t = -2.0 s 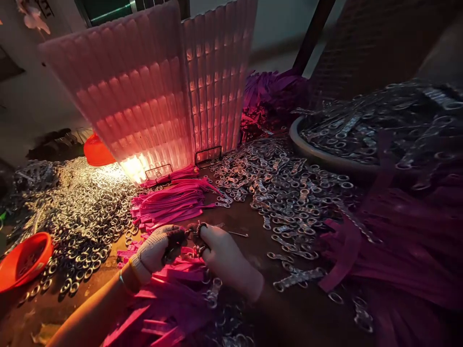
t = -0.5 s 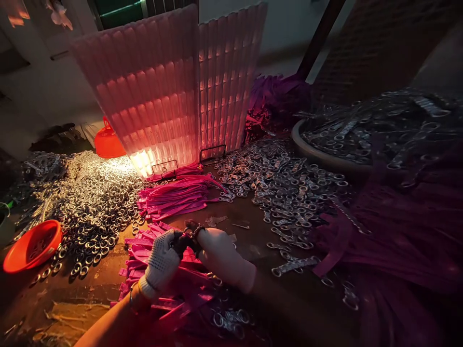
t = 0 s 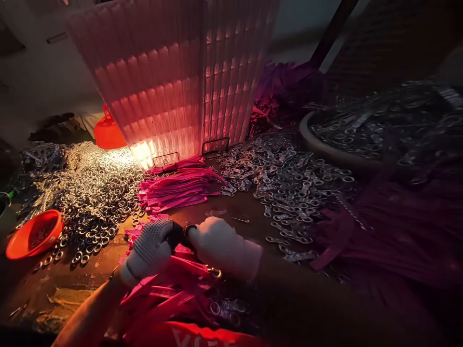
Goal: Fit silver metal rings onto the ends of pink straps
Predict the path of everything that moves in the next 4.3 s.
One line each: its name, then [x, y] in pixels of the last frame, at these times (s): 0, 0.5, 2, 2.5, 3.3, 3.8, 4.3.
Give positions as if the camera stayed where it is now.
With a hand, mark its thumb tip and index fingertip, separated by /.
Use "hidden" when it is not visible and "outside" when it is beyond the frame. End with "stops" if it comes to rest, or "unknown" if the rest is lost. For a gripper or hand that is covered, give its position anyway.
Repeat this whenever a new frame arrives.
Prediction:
small dark scissors: [188, 236] [222, 193] [215, 254] [210, 248] [230, 204] [211, 228] [203, 232]
handful of silver rings: hidden [165, 238] hidden hidden [181, 247] [182, 253] [183, 257]
silver metal clasp: hidden [221, 191] [201, 246] [197, 244] hidden hidden hidden
silver metal clasp: hidden hidden hidden hidden [228, 197] [201, 230] [194, 232]
left hand: [179, 235]/[182, 240] [173, 218]/[181, 221] [191, 248]/[199, 248] [186, 252]/[194, 256] [183, 223]/[192, 226] [189, 236]/[196, 221] [198, 229]/[206, 235]
right hand: [192, 239]/[193, 239] [223, 200]/[221, 200] [212, 247]/[200, 238] [218, 251]/[206, 247] [233, 209]/[233, 208] [205, 231]/[196, 222] [208, 236]/[200, 239]

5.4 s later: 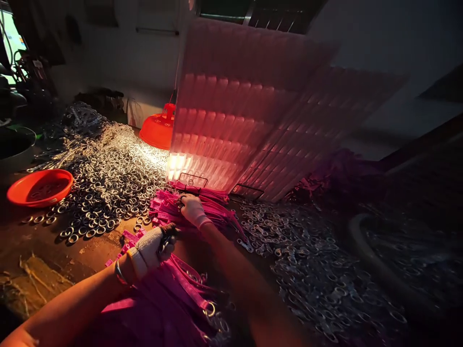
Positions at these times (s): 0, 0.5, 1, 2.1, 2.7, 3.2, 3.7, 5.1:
small dark scissors: [181, 202] [185, 247] [210, 266] [201, 269] [250, 250] [252, 254] [206, 295] [239, 276]
handful of silver rings: [166, 245] [167, 244] hidden hidden hidden hidden hidden [208, 252]
silver metal clasp: hidden [177, 236] [201, 253] [196, 266] hidden hidden hidden hidden
pink strap: [184, 204] [173, 252] [184, 272] [175, 276] [174, 279] hidden hidden hidden
silver metal clasp: hidden hidden hidden hidden hidden [253, 248] [199, 292] [230, 266]
left hand: [174, 228]/[176, 233] [180, 226]/[176, 229] [198, 246]/[195, 254] [200, 271]/[196, 279] [171, 277]/[172, 281] [174, 288]/[180, 291] [199, 283]/[186, 301] [236, 244]/[224, 253]
right hand: [180, 205]/[177, 203] [183, 245]/[177, 245] [214, 268]/[204, 264] [205, 280]/[203, 271] [251, 256]/[249, 257] [255, 258]/[250, 251] [205, 300]/[204, 303] [240, 282]/[227, 263]

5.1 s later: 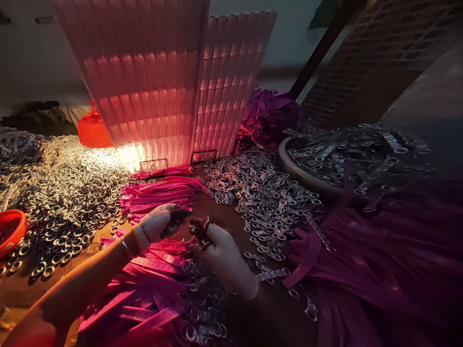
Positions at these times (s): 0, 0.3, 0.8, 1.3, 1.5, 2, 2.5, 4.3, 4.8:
small dark scissors: [202, 234] [185, 243] [188, 246] [191, 253] [210, 256] [204, 249] [199, 242] [197, 244] [181, 234]
handful of silver rings: [172, 227] hidden hidden hidden hidden [157, 245] [159, 258] hidden hidden
silver metal clasp: [194, 229] [178, 235] [178, 245] [188, 246] [196, 247] hidden hidden hidden hidden
pink strap: [163, 212] [153, 249] [157, 259] [152, 253] [153, 245] hidden hidden hidden hidden
silver metal clasp: hidden hidden hidden hidden hidden [218, 201] [189, 238] [188, 239] [173, 228]
left hand: [191, 210]/[186, 221] [173, 235]/[168, 247] [177, 246]/[176, 255] [158, 247]/[163, 253] [143, 240]/[146, 241] [164, 222]/[178, 234] [174, 242]/[171, 251] unknown
right hand: [204, 238]/[191, 228] [194, 246]/[187, 247] [195, 255]/[187, 248] [201, 263]/[196, 258] [203, 255]/[204, 259] [220, 206]/[222, 203] [195, 246]/[184, 233] [200, 254]/[186, 243] [188, 240]/[179, 236]

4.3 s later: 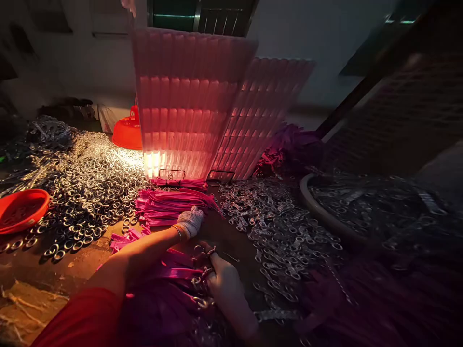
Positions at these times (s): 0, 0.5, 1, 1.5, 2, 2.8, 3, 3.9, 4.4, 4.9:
small dark scissors: [207, 259] [193, 245] [192, 257] [184, 255] [207, 256] [228, 232] [232, 228] [200, 261] [210, 257] [212, 245]
handful of silver rings: hidden hidden hidden hidden hidden [163, 262] [164, 266] [177, 263] hidden hidden
silver metal clasp: [199, 252] [187, 237] [187, 252] [178, 253] [199, 259] hidden hidden hidden hidden hidden
pink strap: hidden [160, 248] [162, 263] [154, 260] [162, 244] hidden hidden hidden hidden hidden
silver metal clasp: hidden hidden hidden hidden hidden [244, 223] [228, 224] [192, 251] [204, 246] [206, 237]
right hand: [210, 270]/[196, 255] [200, 253]/[191, 247] [196, 261]/[189, 258] [191, 264]/[187, 258] [205, 251]/[205, 252] [247, 224]/[245, 220] [231, 232]/[225, 224] [201, 263]/[198, 264] [204, 253]/[197, 245] [212, 249]/[199, 239]

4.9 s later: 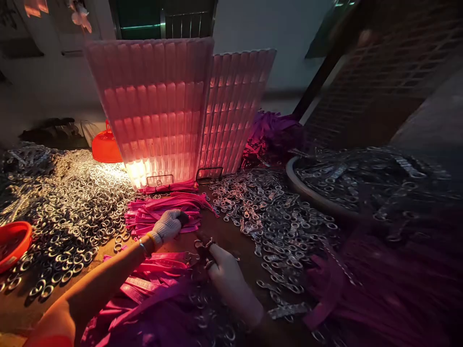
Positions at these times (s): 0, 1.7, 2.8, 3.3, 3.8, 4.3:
small dark scissors: [206, 254] hidden [200, 270] [190, 276] [196, 284] [212, 263]
handful of silver rings: hidden [138, 259] [165, 272] hidden hidden hidden
pink strap: [165, 217] [160, 256] hidden hidden hidden hidden
silver metal clasp: hidden hidden [188, 261] [187, 264] [198, 261] [199, 255]
left hand: [190, 218]/[188, 224] [152, 240]/[157, 242] [176, 257]/[179, 258] [181, 264]/[174, 274] [202, 210]/[200, 212] unknown

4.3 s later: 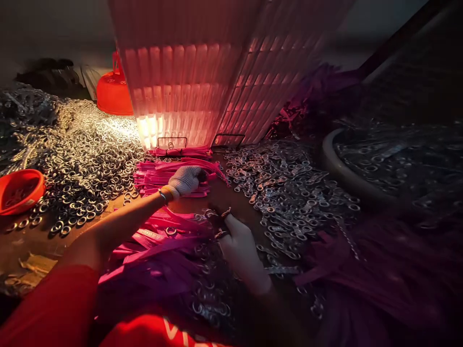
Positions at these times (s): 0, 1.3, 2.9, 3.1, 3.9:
small dark scissors: [220, 224] [201, 223] [259, 216] [253, 218] [226, 227]
silver metal clasp: [204, 216] [193, 216] [214, 212] hidden hidden
pink strap: hidden [168, 218] [186, 209] stops
silver metal clasp: hidden hidden hidden [263, 202] [216, 219]
right hand: [218, 229]/[204, 209] [210, 233]/[201, 227] [258, 220]/[258, 220] [263, 210]/[264, 210] [224, 228]/[213, 217]

